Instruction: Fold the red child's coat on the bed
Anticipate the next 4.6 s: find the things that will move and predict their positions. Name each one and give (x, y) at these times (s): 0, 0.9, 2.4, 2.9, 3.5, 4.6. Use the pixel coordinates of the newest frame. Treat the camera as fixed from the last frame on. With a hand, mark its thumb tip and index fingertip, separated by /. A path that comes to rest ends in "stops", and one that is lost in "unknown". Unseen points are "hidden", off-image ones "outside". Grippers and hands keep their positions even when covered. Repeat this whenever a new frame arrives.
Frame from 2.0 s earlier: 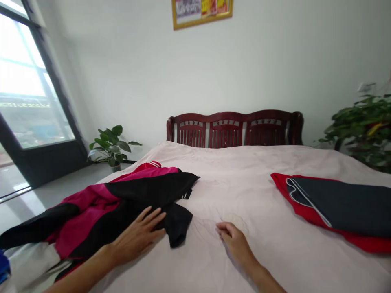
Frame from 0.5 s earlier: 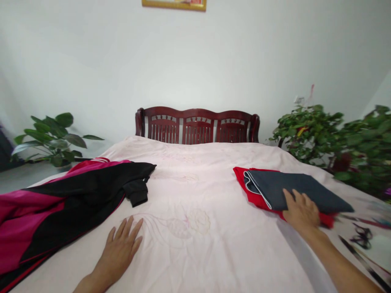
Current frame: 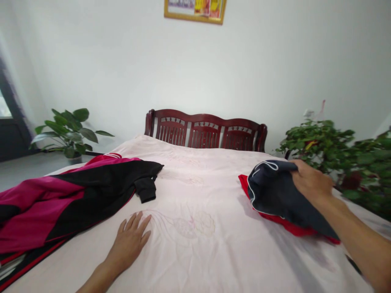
navy jacket with turquoise stripes: (286, 195) (195, 237) (183, 222) (56, 158) (57, 203) (52, 210)
left hand: (147, 231)/(149, 217) (138, 217)/(141, 209) unknown
right hand: (290, 168)/(287, 164) (214, 219)/(215, 206) (226, 242)/(211, 252) (155, 157)/(152, 157) (202, 233)/(197, 230) (211, 238)/(215, 224)

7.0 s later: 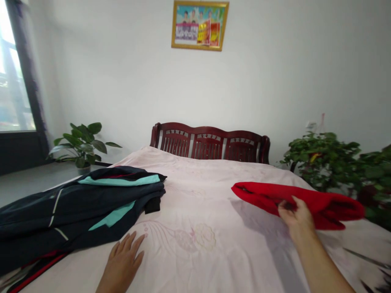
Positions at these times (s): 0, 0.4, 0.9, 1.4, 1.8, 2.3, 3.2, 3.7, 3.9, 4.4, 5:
red child's coat: (299, 203) (237, 231) (242, 241) (231, 235) (223, 232) (223, 233) (222, 235) (223, 228) (222, 228) (221, 225) (220, 222)
left hand: (139, 251)/(143, 236) (139, 254)/(144, 238) (140, 254)/(146, 239) (140, 254)/(147, 238) (141, 253)/(147, 238) (141, 253)/(147, 238) (180, 252)/(186, 238) (176, 251)/(184, 239) stops
right hand: (290, 197)/(296, 198) (221, 240)/(224, 238) (256, 270)/(257, 269) unknown

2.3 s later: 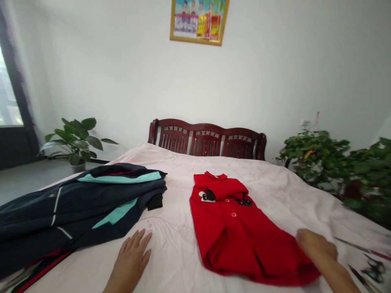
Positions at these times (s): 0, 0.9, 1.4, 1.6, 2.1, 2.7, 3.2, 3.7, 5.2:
red child's coat: (225, 227) (224, 229) (223, 223) (223, 223) (222, 220) (221, 216) (233, 221) stops
left hand: (146, 249)/(151, 234) (184, 246)/(189, 233) (180, 245)/(187, 234) (179, 246)/(187, 235) (179, 245)/(187, 234) (179, 246)/(187, 234) (182, 245)/(189, 232) (183, 242)/(189, 232) (184, 242)/(188, 232)

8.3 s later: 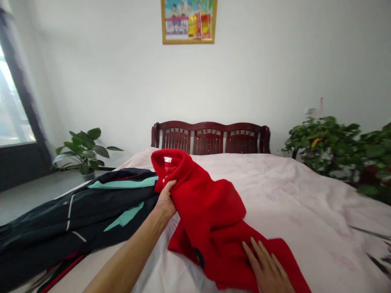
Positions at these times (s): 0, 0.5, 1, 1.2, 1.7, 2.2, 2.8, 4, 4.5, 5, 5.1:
red child's coat: (214, 218) (130, 147) (106, 195) stops
left hand: (177, 181)/(180, 177) (93, 140)/(92, 129) (110, 208)/(111, 192) (126, 209)/(130, 196) (157, 230)/(159, 214) (162, 237)/(166, 226) (162, 238)/(167, 228) (161, 239)/(167, 234) (161, 237)/(162, 241) stops
right hand: (261, 282)/(245, 245) (183, 180)/(182, 169) (195, 244)/(189, 240) (207, 247)/(206, 233) (211, 250)/(209, 235) unknown

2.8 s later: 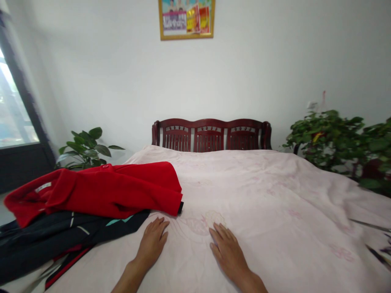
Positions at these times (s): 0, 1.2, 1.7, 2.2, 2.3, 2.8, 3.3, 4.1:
left hand: (163, 232)/(168, 223) (162, 233)/(168, 228) (162, 231)/(164, 234) (162, 231)/(163, 234) (162, 231)/(163, 234) (162, 231)/(163, 234) (163, 232)/(165, 231) (163, 232)/(164, 236)

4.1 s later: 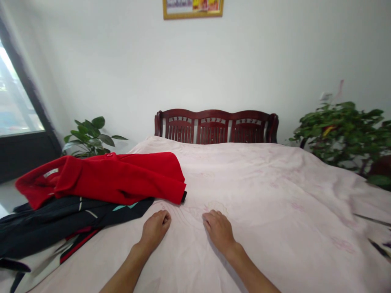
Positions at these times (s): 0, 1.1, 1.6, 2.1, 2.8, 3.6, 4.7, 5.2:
red child's coat: (110, 178) (110, 178) (116, 165) (122, 151) (236, 203) (232, 187) (237, 212) (229, 210)
left hand: (167, 219)/(167, 223) (113, 190)/(90, 191) unknown
right hand: (207, 221)/(205, 223) (210, 215)/(206, 215) (210, 217)/(205, 218) (213, 211)/(210, 208) (263, 202)/(258, 203) (257, 209)/(261, 208) unknown

